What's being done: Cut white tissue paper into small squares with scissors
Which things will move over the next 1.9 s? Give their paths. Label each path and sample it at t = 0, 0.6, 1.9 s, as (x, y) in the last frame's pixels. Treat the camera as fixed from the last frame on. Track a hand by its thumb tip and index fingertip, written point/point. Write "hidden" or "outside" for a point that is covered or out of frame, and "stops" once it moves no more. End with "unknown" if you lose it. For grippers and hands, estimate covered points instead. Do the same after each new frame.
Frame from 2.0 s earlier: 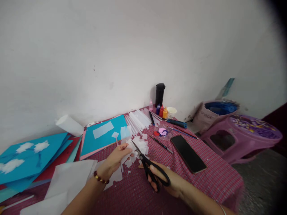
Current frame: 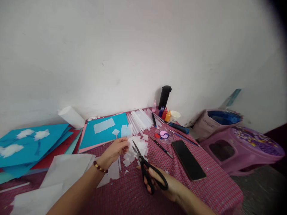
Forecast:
black-handled scissors: (144, 164) (144, 161) (148, 158)
small white tissue paper piece: (130, 142) (131, 143) (125, 128)
left hand: (131, 144)/(127, 144) (134, 148)/(132, 148) (128, 123)/(127, 121)
right hand: (150, 168)/(141, 171) (150, 164)/(142, 167) (159, 161)/(146, 168)

